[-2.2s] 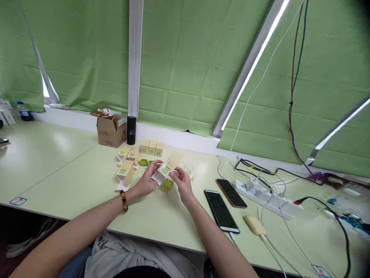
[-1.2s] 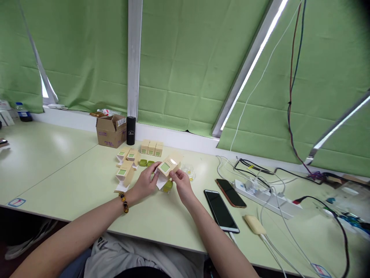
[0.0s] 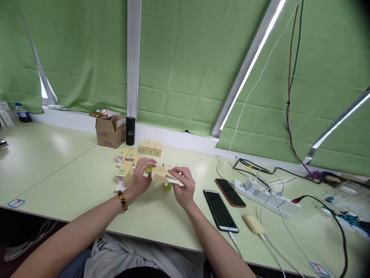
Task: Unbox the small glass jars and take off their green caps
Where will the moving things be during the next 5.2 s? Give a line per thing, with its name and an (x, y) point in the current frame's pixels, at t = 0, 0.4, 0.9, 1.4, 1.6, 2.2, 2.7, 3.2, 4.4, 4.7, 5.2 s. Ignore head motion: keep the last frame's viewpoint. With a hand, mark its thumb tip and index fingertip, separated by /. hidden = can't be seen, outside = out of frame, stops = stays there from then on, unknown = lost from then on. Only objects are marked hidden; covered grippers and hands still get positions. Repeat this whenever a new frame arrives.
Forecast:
opened yellow carton with green label: (164, 175) (161, 179) (162, 169) (110, 152) (104, 167) (112, 174) stops
green translucent cap: (166, 187) (166, 187) (166, 187) (166, 187) (166, 187) (166, 187) (166, 187) (167, 184) (163, 168) (165, 170) (166, 169)
small clear glass jar: (166, 190) (166, 190) (166, 190) (166, 190) (166, 190) (166, 190) (166, 190) (166, 189) (163, 172) (165, 173) (168, 172)
left hand: (156, 170)/(156, 167) (153, 170)/(156, 171) (155, 164)/(158, 164) (106, 154)/(102, 149) (101, 166)/(97, 163) (110, 173)/(107, 171) (108, 160)/(105, 159) (162, 191)/(168, 177) (164, 172)/(162, 164) (164, 174)/(164, 163) (165, 174)/(164, 166)
right hand: (173, 176)/(168, 171) (175, 178)/(167, 174) (178, 175)/(183, 164) (175, 174)/(173, 170) (174, 174)/(172, 170) (172, 175)/(169, 171) (176, 172)/(173, 169) (179, 171)/(176, 169) (171, 172)/(171, 168) (171, 172)/(169, 169) (166, 176)/(172, 168)

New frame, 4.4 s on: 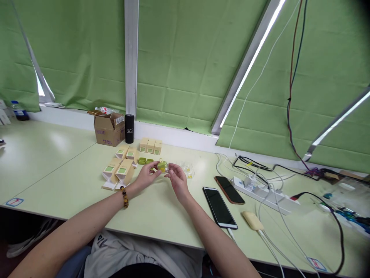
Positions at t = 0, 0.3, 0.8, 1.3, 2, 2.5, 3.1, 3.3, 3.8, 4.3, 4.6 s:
green translucent cap: (162, 166) (164, 167) (165, 167) (164, 166) (163, 173) (154, 164) (155, 166) stops
small clear glass jar: (162, 170) (164, 171) (167, 170) (165, 169) (166, 174) (171, 171) (174, 166) (187, 158) (181, 170) stops
left hand: (163, 170)/(161, 162) (163, 172)/(163, 161) (164, 171)/(163, 164) (164, 171)/(165, 161) (162, 168)/(160, 168) (154, 158)/(151, 162) (155, 161)/(152, 163) (156, 161)/(152, 163) (156, 161)/(153, 164) stops
right hand: (170, 170)/(170, 165) (170, 170)/(169, 166) (165, 174)/(171, 165) (168, 172)/(171, 164) (162, 180)/(163, 167) (166, 176)/(172, 162) (174, 170)/(179, 162) (187, 162)/(187, 159) (183, 174)/(179, 175) (183, 175)/(180, 176) (176, 171)/(176, 162)

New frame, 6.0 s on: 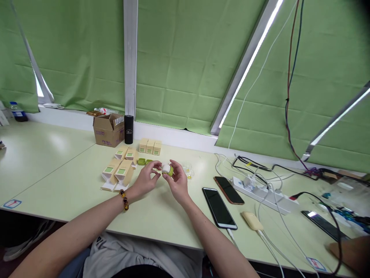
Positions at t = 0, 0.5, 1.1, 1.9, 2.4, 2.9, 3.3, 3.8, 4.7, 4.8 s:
green translucent cap: (169, 171) (166, 169) (165, 171) (166, 171) (166, 170) (168, 169) (166, 170) (182, 163) stops
small white inner pot: (166, 168) (162, 171) (162, 172) (163, 174) (160, 170) (152, 159) (150, 158) (162, 166) (164, 169) (164, 169)
left hand: (161, 173)/(162, 165) (161, 174)/(164, 168) (161, 175)/(166, 169) (160, 177)/(167, 173) (161, 171)/(164, 167) (151, 157)/(154, 155) (149, 156)/(151, 156) (163, 168)/(165, 164) (165, 170)/(164, 170) (164, 169)/(164, 169)
right hand: (163, 173)/(170, 161) (164, 172)/(170, 165) (165, 172)/(163, 166) (165, 171)/(160, 168) (163, 175)/(163, 166) (168, 171)/(170, 165) (165, 173)/(167, 166) (180, 164)/(185, 160) stops

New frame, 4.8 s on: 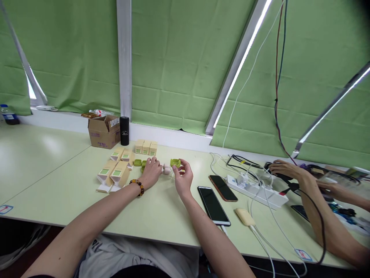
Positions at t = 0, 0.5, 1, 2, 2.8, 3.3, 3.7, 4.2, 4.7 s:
green translucent cap: (175, 163) (173, 164) (161, 169) (162, 172) (160, 172) (159, 173) (161, 171) (160, 172) (160, 175)
left hand: (160, 170)/(160, 170) (154, 162)/(158, 158) (155, 173)/(159, 169) (156, 173)/(157, 176) (155, 172)/(157, 171) (155, 173)/(156, 175) (156, 173)/(158, 168) (158, 175)/(161, 165) (158, 176)/(162, 169)
right hand: (174, 165)/(179, 160) (172, 166)/(176, 160) (162, 173)/(167, 168) (160, 177)/(163, 168) (161, 177)/(163, 167) (160, 178)/(160, 168) (162, 176)/(162, 165) (164, 177)/(160, 167) (167, 175)/(159, 172)

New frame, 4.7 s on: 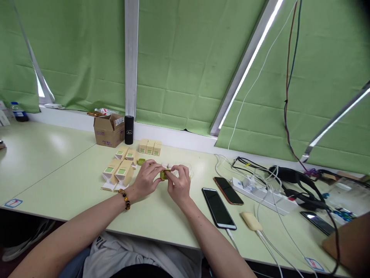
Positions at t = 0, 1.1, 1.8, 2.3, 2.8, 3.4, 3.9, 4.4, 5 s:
green translucent cap: (164, 175) (164, 173) (156, 163) (148, 154) (147, 154) (145, 152) (142, 153) (140, 165) (142, 166)
tiny yellowish cap insert: hidden (167, 174) (168, 172) (159, 169) (155, 167) stops
left hand: (162, 176)/(166, 169) (160, 174)/(165, 168) (155, 166)/(155, 156) (147, 153)/(148, 158) (145, 153)/(148, 158) (144, 152)/(144, 156) (147, 156)/(142, 157) (145, 163)/(140, 169) (147, 164)/(139, 169)
right hand: (171, 175)/(163, 172) (170, 175)/(164, 176) (173, 174)/(168, 173) (163, 168)/(159, 169) (158, 168)/(155, 169) (154, 184)/(153, 184) stops

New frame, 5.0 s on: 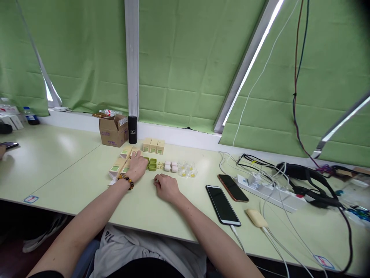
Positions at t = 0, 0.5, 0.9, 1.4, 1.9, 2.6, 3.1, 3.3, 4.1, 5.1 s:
closed yellow carton with green label: (160, 149) (160, 149) (160, 149) (160, 149) (160, 149) (160, 149) (163, 150) (164, 147) (164, 170) (167, 166)
left hand: (151, 162)/(143, 168) (152, 162)/(143, 167) (149, 163)/(146, 169) (143, 161)/(145, 163) (145, 147)/(149, 144) (157, 151)/(158, 145) (161, 152)/(162, 148) (162, 148)/(163, 144) (162, 164)/(157, 160) (163, 172)/(163, 168)
right hand: (157, 183)/(156, 182) (153, 180)/(152, 171) (153, 180)/(152, 171) (153, 181)/(154, 180) (154, 183)/(154, 182) (154, 183)/(154, 181) (153, 183)/(153, 181) (154, 183)/(153, 181) (168, 172)/(167, 168) (164, 174)/(172, 164)

